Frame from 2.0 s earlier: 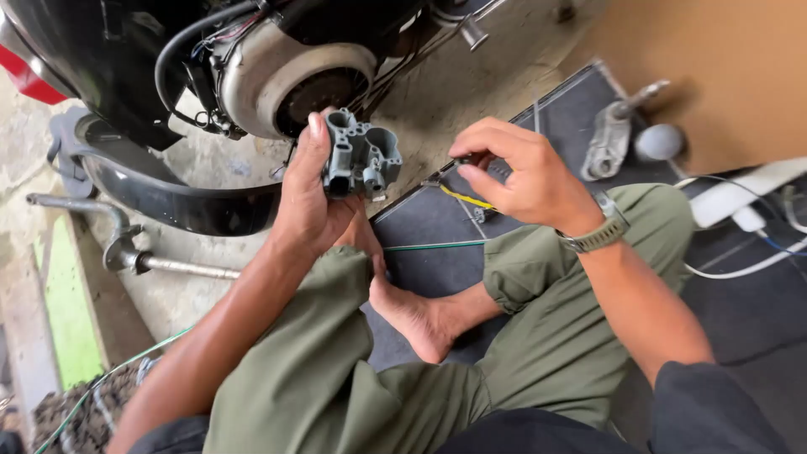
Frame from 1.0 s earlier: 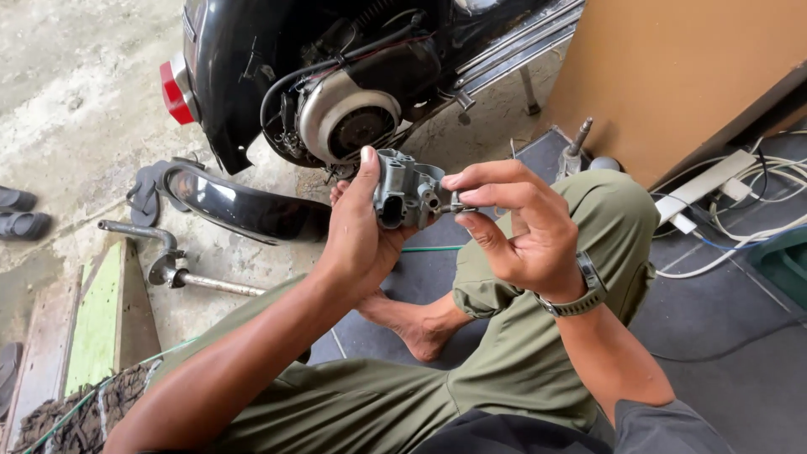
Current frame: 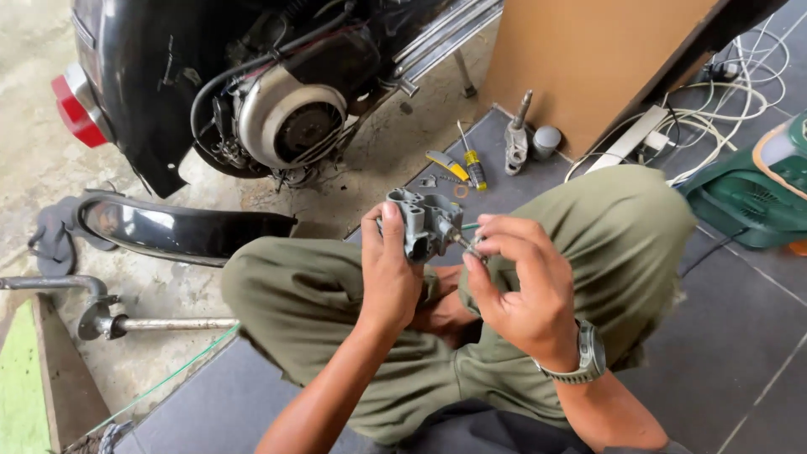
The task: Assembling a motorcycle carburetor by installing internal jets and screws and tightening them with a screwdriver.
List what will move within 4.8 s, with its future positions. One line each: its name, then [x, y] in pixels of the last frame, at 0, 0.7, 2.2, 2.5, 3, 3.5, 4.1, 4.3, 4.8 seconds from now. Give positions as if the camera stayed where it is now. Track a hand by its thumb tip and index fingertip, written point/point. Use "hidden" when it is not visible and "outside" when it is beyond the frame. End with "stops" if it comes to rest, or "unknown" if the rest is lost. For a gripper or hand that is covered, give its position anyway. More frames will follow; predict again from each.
grey metal carburetor body: [425, 224] [355, 250] [367, 252] [378, 254] [370, 254] [378, 261] stops
small spring-loaded metal valve plunger: [470, 245] [381, 247] [396, 254] [396, 250] [389, 258] [392, 260] [394, 258] stops
left hand: [384, 203]/[400, 205] [344, 253]/[330, 243] [347, 249]/[358, 246] [358, 253]/[368, 253] [340, 251]/[362, 246] [355, 259]/[373, 251] [358, 256]/[377, 248] [358, 256]/[375, 250] [360, 256]/[375, 255]
right hand: [467, 247]/[480, 242] [383, 251]/[393, 248] [394, 257]/[394, 259] [392, 254]/[394, 247] [391, 268]/[395, 245] [428, 202]/[421, 199] [416, 193]/[414, 193] [394, 207]/[391, 204] [374, 238]/[370, 235]

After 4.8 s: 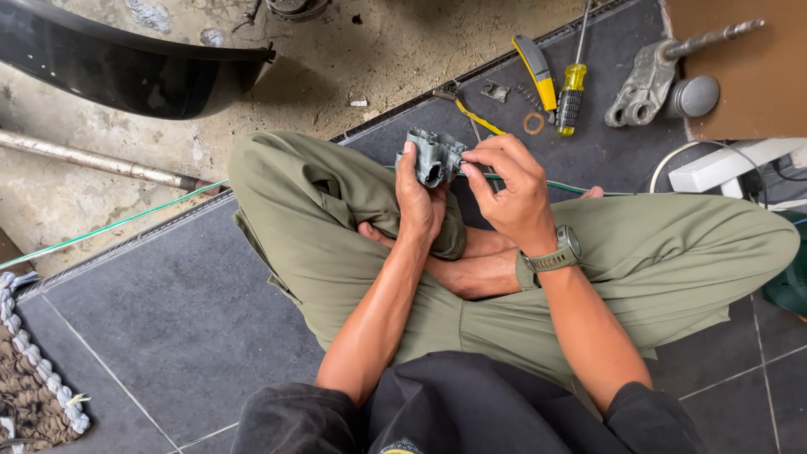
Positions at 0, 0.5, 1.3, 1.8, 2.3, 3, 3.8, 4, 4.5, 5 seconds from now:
screwdriver with yellow and black handle: [574, 78] [574, 78] [574, 78] [574, 78] [590, 76] [591, 170] [541, 207] [540, 204] [531, 198] [514, 182]
left hand: [405, 143]/[424, 145] [400, 145]/[415, 142] [397, 142]/[416, 138] [395, 148]/[417, 137] [399, 146]/[426, 133] [406, 146]/[432, 140] [417, 145]/[445, 142] stops
right hand: [465, 161]/[461, 156] [453, 166]/[459, 162] [454, 167]/[459, 157] [480, 153]/[486, 140] [565, 107]/[580, 80] [611, 205]/[658, 173] [561, 244]/[593, 213] [560, 240]/[593, 207] [535, 221]/[585, 196] [511, 185]/[536, 156]

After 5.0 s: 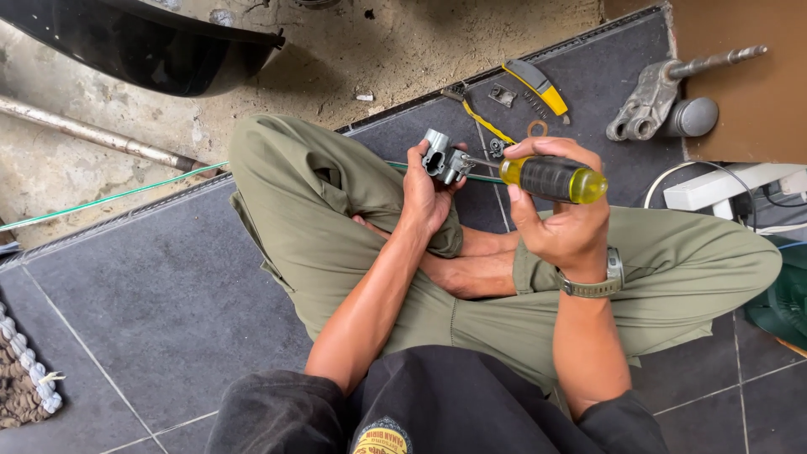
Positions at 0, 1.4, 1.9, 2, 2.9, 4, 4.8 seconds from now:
screwdriver with yellow and black handle: [517, 172] [513, 171] [518, 166] [515, 169] [527, 168] [530, 171] [534, 173]
right hand: [512, 179]/[538, 150] [481, 167]/[489, 163] [489, 159]/[490, 158] [480, 160]/[490, 157] [488, 156]/[499, 154] [486, 160]/[500, 160] [487, 164]/[505, 164]

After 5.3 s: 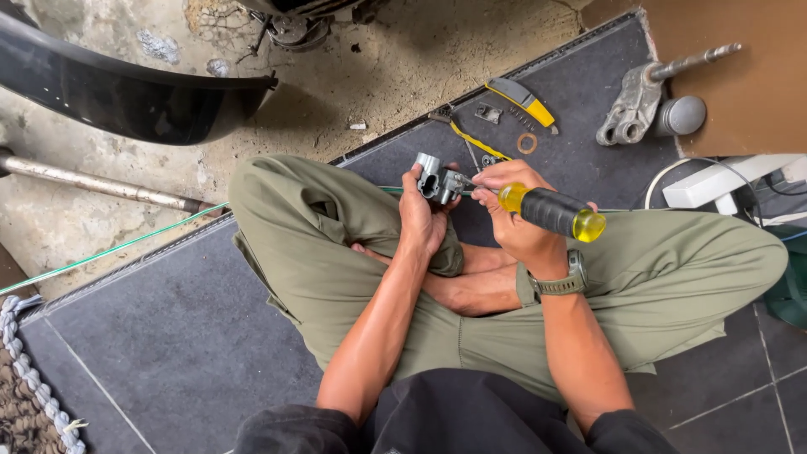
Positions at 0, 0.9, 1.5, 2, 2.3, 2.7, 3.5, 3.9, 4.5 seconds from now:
right hand: [470, 186]/[484, 179] [476, 187]/[483, 183] [483, 185]/[481, 182] [475, 195]/[493, 180] [488, 191]/[500, 188] [502, 201]/[509, 172] [494, 212]/[507, 193] [487, 217]/[526, 178] [482, 213]/[510, 191]

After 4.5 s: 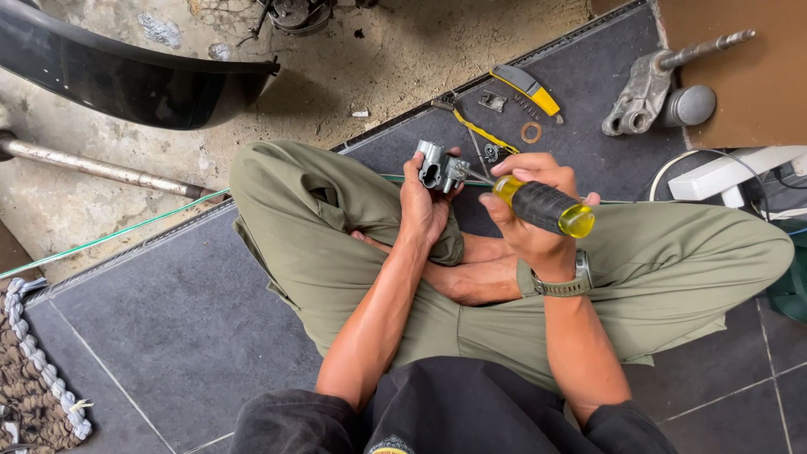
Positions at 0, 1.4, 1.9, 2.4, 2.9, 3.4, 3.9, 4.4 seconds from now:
grey metal carburetor body: [439, 168] [425, 165] [423, 160] [425, 164] [425, 166] [426, 167] stops
small spring-loaded metal valve plunger: [459, 170] [453, 180] [450, 177] [454, 183] [454, 186] [455, 189] [452, 195] [452, 197]
screwdriver with yellow and black handle: [509, 189] [529, 242] [524, 240] [515, 256] [515, 263] [509, 270] [509, 273] [506, 278]
left hand: [417, 151]/[441, 148] [393, 157]/[407, 144] [384, 148]/[429, 135] [391, 151]/[414, 144] [391, 153]/[414, 145] [393, 155]/[416, 145] [379, 154]/[408, 148] [379, 154]/[409, 149]
right hand: [486, 195]/[515, 174] [539, 273]/[577, 250] [533, 268]/[562, 239] [522, 287]/[540, 262] [531, 287]/[537, 265] [509, 302]/[532, 271] [520, 299]/[523, 267] [519, 305]/[519, 281]

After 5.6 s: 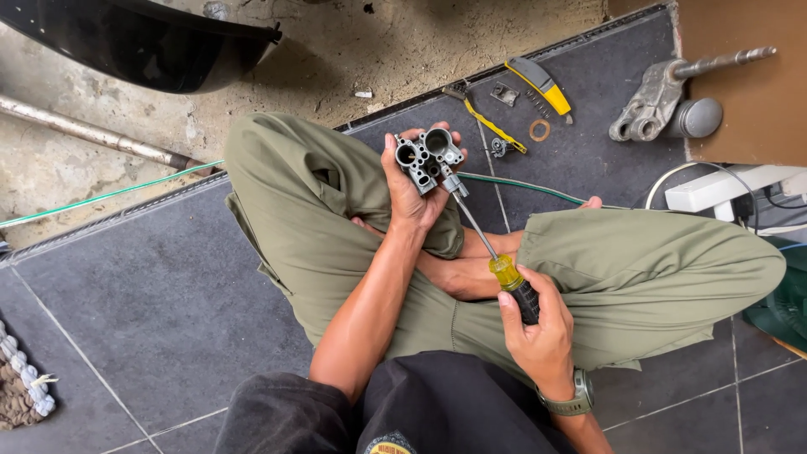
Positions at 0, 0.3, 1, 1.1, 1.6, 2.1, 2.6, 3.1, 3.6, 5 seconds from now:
grey metal carburetor body: [427, 159] [427, 159] [429, 159] [430, 158] [431, 150] [438, 147] stops
small spring-loaded metal valve plunger: [455, 187] [456, 187] [458, 187] [458, 186] [457, 167] [460, 153] stops
screwdriver with yellow and black handle: [504, 270] [505, 270] [505, 271] [505, 268] [516, 230] [507, 192] [502, 181] [506, 176] stops
left hand: [388, 137]/[417, 134] [390, 137]/[418, 133] [392, 138]/[419, 134] [392, 137]/[420, 133] [385, 135]/[437, 124] [396, 138]/[437, 129] [403, 130]/[439, 131] stops
right hand: [503, 298]/[520, 270] [503, 292]/[520, 266] [502, 299]/[521, 270] [503, 294]/[520, 267] [523, 264]/[566, 250] [519, 222]/[563, 198] [508, 202]/[541, 179] [507, 190]/[564, 170] [510, 199]/[543, 176] [509, 201]/[556, 184]

